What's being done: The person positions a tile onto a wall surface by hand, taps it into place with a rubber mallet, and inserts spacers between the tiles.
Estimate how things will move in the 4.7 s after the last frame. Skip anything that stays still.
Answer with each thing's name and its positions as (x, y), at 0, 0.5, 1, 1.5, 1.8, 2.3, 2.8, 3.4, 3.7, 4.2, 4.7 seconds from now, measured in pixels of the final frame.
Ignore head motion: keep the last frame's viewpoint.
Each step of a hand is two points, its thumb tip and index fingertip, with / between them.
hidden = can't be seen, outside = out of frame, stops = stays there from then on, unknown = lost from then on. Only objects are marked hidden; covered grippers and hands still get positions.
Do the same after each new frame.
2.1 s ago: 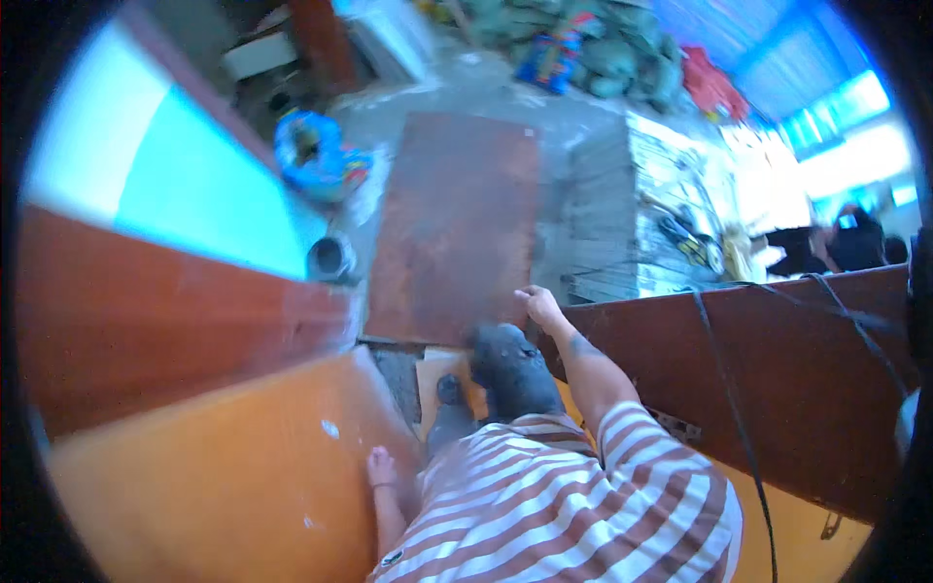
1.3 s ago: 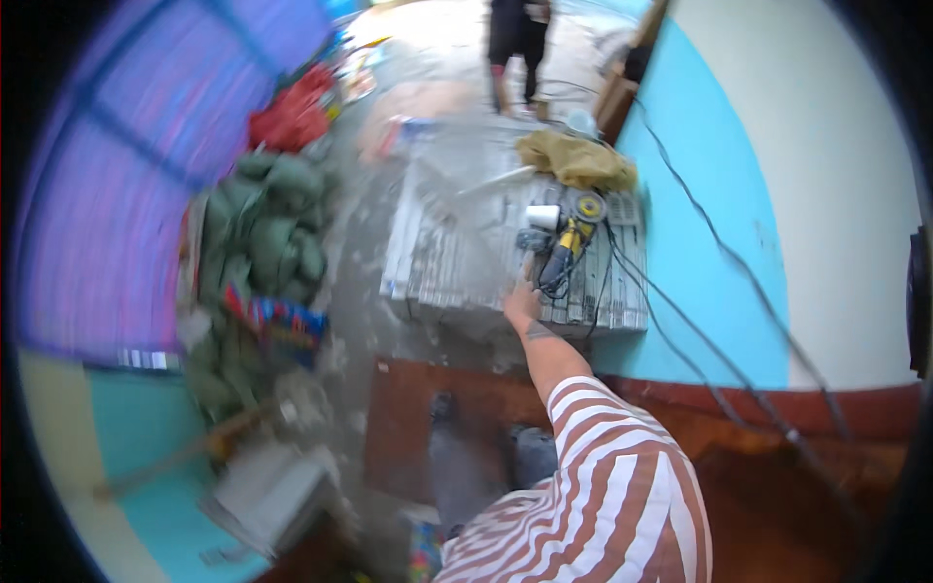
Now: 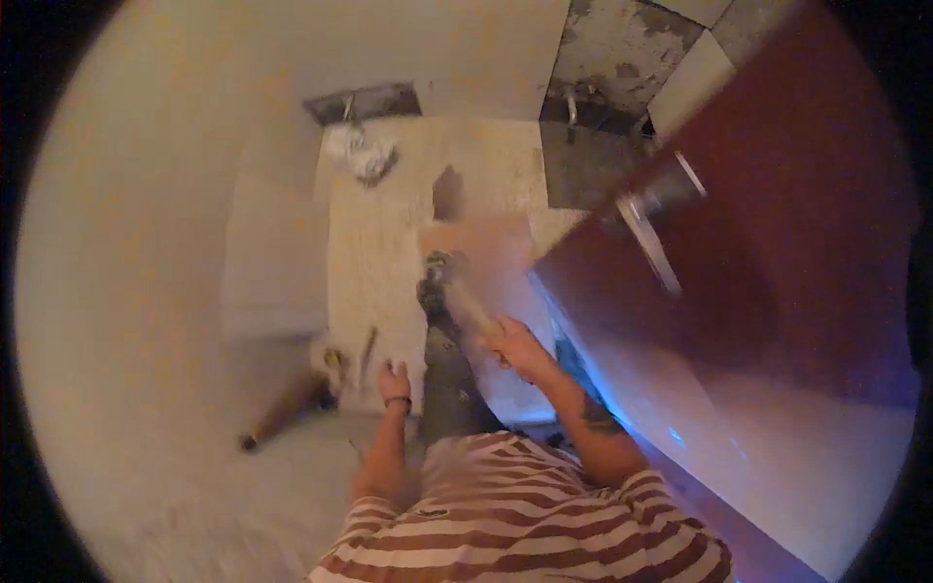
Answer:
rubber mallet with wooden handle: (456, 287) (544, 195) (599, 206) (594, 218) (607, 193) (607, 193) (607, 193) (607, 193) (593, 220) (675, 163) (692, 105)
left hand: (394, 357)/(381, 355) (504, 117)/(514, 93) (616, 128)/(621, 118) (666, 149)/(672, 124) (661, 143)/(673, 121) (658, 141)/(670, 118) (659, 142)/(670, 117) (661, 139)/(672, 120) (680, 151)/(675, 122) (687, 129)/(671, 99) (688, 135)/(672, 103)
right hand: (480, 334)/(485, 334) (522, 219)/(522, 225) (574, 224)/(577, 231) (572, 230)/(579, 237) (658, 194)/(666, 204) (640, 208)/(645, 212) (638, 188)/(653, 189) (644, 188)/(653, 195) (573, 224)/(575, 230) (661, 186)/(664, 192) (694, 129)/(693, 130)

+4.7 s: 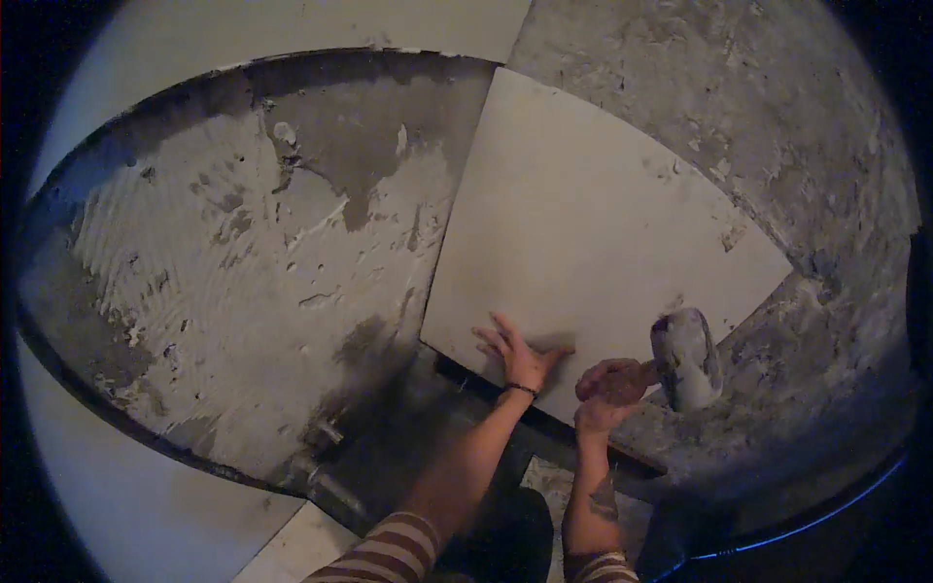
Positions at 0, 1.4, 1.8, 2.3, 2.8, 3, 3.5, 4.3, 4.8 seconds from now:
rubber mallet with wooden handle: (671, 364) (657, 413) (676, 430) (669, 445) (676, 450) (668, 448) (658, 446) (657, 446) (627, 437)
left hand: (572, 346)/(495, 312) (549, 345)/(482, 305) (544, 342)/(477, 303) (538, 337)/(475, 296) (536, 339)/(474, 293) (524, 334)/(463, 290) (525, 330)/(462, 284) (530, 328)/(469, 284) (497, 332)/(448, 292)
right hand: (614, 353)/(603, 350) (657, 436)/(631, 440) (653, 435)/(627, 445) (635, 441)/(610, 448) (644, 442)/(618, 454) (642, 438)/(616, 457) (633, 440)/(608, 456) (624, 444)/(602, 450) (626, 440)/(598, 449)

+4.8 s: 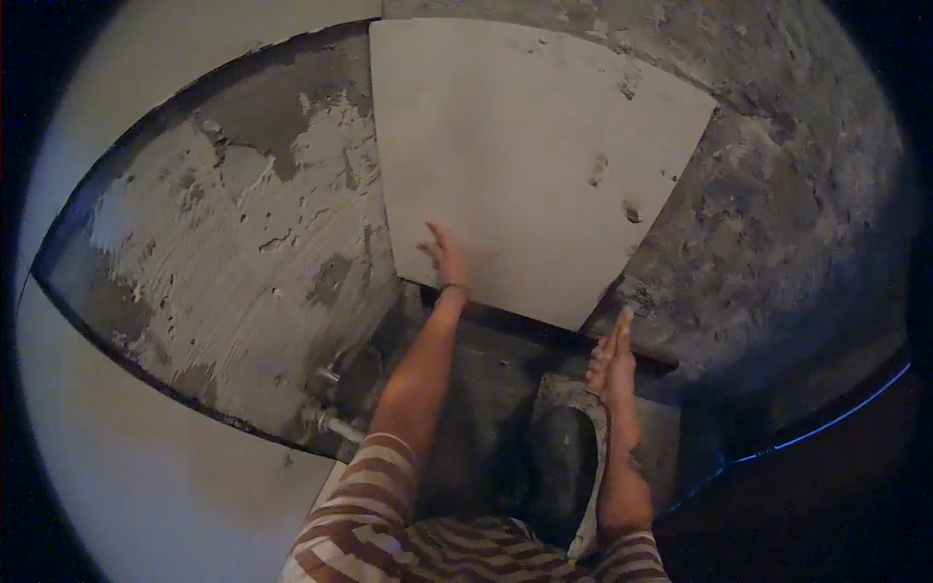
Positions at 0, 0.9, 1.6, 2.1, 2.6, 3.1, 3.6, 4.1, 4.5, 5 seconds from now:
rubber mallet with wooden handle: (628, 312) (586, 453) (577, 195) (568, 157) (499, 147) (493, 129) (481, 130) (463, 148) (466, 135) (475, 122)
left hand: (494, 252)/(437, 222) (444, 314)/(437, 307) (502, 277)/(502, 277) (525, 247)/(472, 237) (533, 206)/(463, 188) (532, 204)/(463, 183) (530, 203)/(460, 179) (535, 209)/(467, 182) (536, 203)/(466, 175) (534, 206)/(459, 179)
right hand: (637, 328)/(613, 343) (565, 477)/(570, 471) (582, 236)/(587, 240) (563, 184)/(578, 183) (520, 161)/(544, 155) (512, 148)/(545, 144) (508, 144)/(540, 144) (502, 153)/(538, 149) (497, 144)/(533, 142) (496, 143)/(530, 141)

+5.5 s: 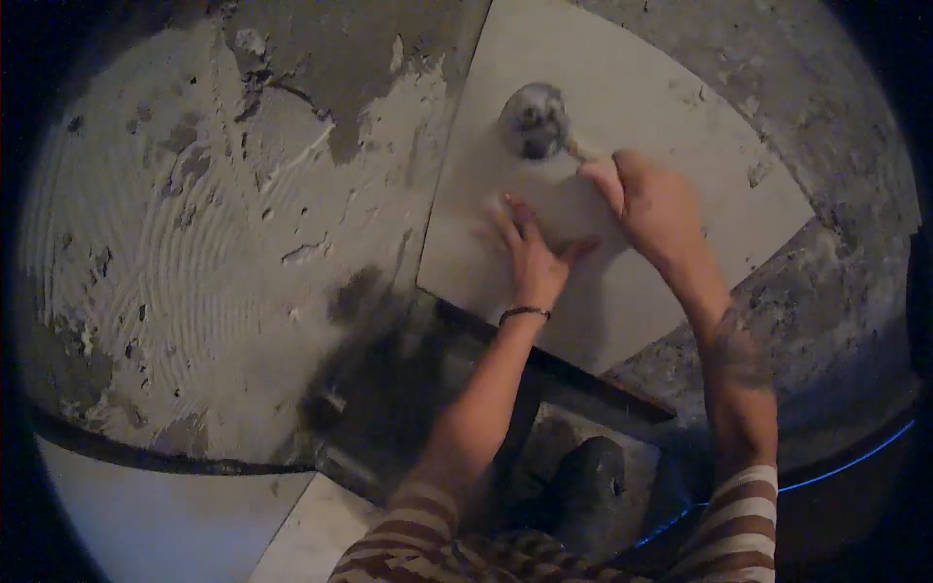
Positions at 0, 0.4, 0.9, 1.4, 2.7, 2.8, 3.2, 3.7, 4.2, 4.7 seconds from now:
rubber mallet with wooden handle: (551, 134) (601, 131) (682, 212) (663, 176) (656, 181) (649, 173) (571, 137) (565, 109) (665, 325) (643, 267)
left hand: (593, 245)/(514, 191) (584, 236)/(521, 184) (579, 240)/(501, 193) (568, 228)/(521, 158) (580, 237)/(533, 166) (570, 230)/(522, 165) (583, 223)/(543, 169) (570, 223)/(536, 165) (568, 226)/(506, 163) (532, 219)/(490, 157)
right hand: (593, 172)/(629, 178) (611, 174)/(642, 181) (649, 242)/(657, 243) (635, 202)/(646, 207) (623, 198)/(643, 210) (617, 195)/(636, 208) (596, 163)/(607, 166) (568, 143)/(587, 151) (632, 337)/(628, 331) (642, 281)/(637, 282)

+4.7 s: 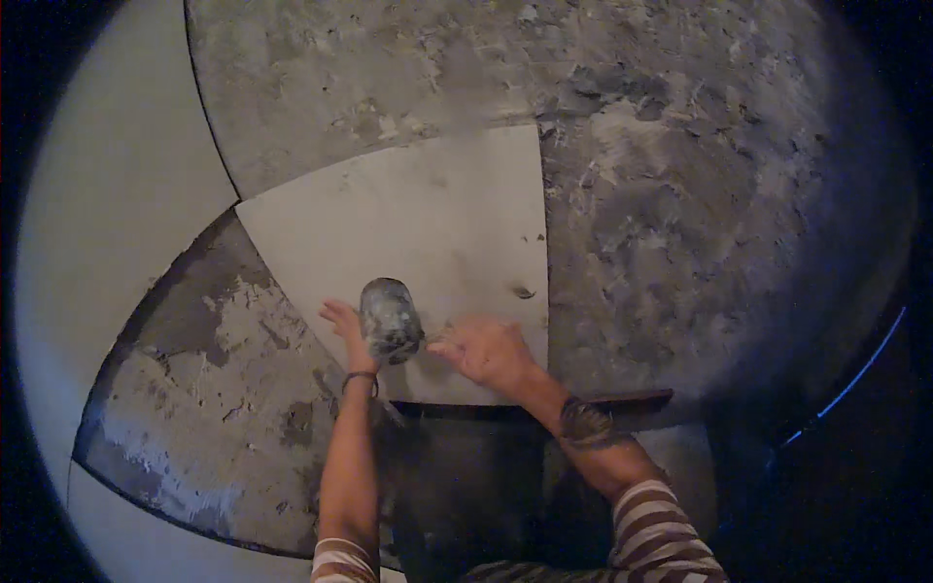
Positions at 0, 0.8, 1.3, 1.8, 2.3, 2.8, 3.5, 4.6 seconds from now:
rubber mallet with wooden handle: (407, 329) (555, 431) (610, 503) (598, 505) (584, 508) (568, 511) (568, 511) hidden
left hand: (399, 315)/(342, 292) (405, 325)/(355, 313) (463, 400)/(453, 390) (449, 400)/(450, 392) (362, 470)/(364, 453) (401, 573)/(412, 571) (442, 556)/(439, 557) (437, 387)/(440, 389)
right hand: (451, 329)/(468, 326) (586, 439)/(599, 431) (613, 515)/(624, 511) (594, 424)/(608, 425) (565, 376)/(581, 374) (577, 379)/(585, 371) (514, 441)/(523, 441) (511, 389)/(506, 387)

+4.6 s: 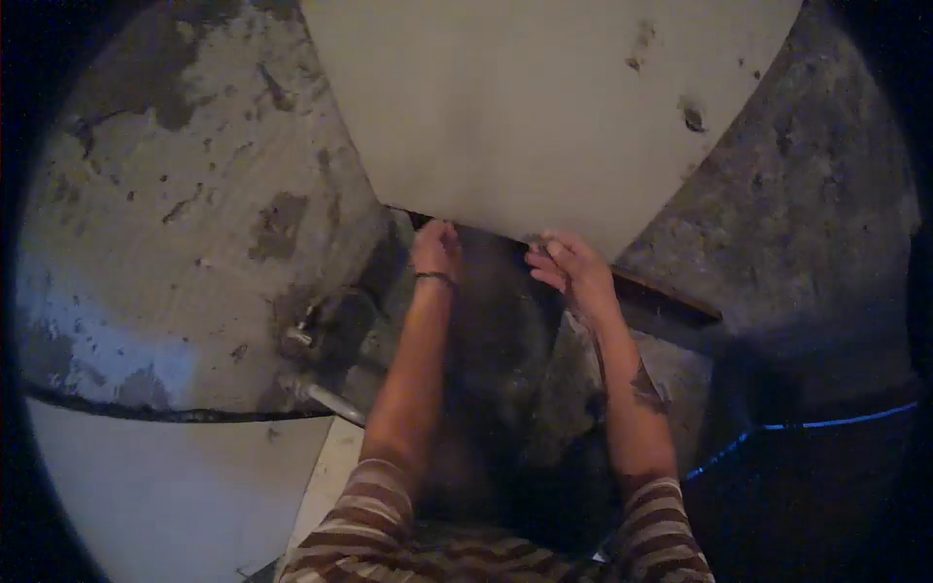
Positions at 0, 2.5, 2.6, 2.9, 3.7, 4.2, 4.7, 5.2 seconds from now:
small gray tile spacer: (536, 242) (452, 224) (448, 229) hidden hidden (560, 247) hidden hidden
left hand: (439, 218)/(443, 221) (442, 244)/(445, 227) (431, 248)/(435, 231) (426, 240)/(423, 227) (417, 221)/(421, 223) (536, 245)/(540, 240) (366, 200)/(379, 198) (344, 200)/(367, 204)
right hand: (556, 244)/(546, 239) (461, 241)/(458, 233) (467, 245)/(465, 238) (600, 247)/(622, 238) (637, 212)/(650, 224) (563, 262)/(566, 242) (630, 273)/(637, 276) (606, 268)/(603, 274)

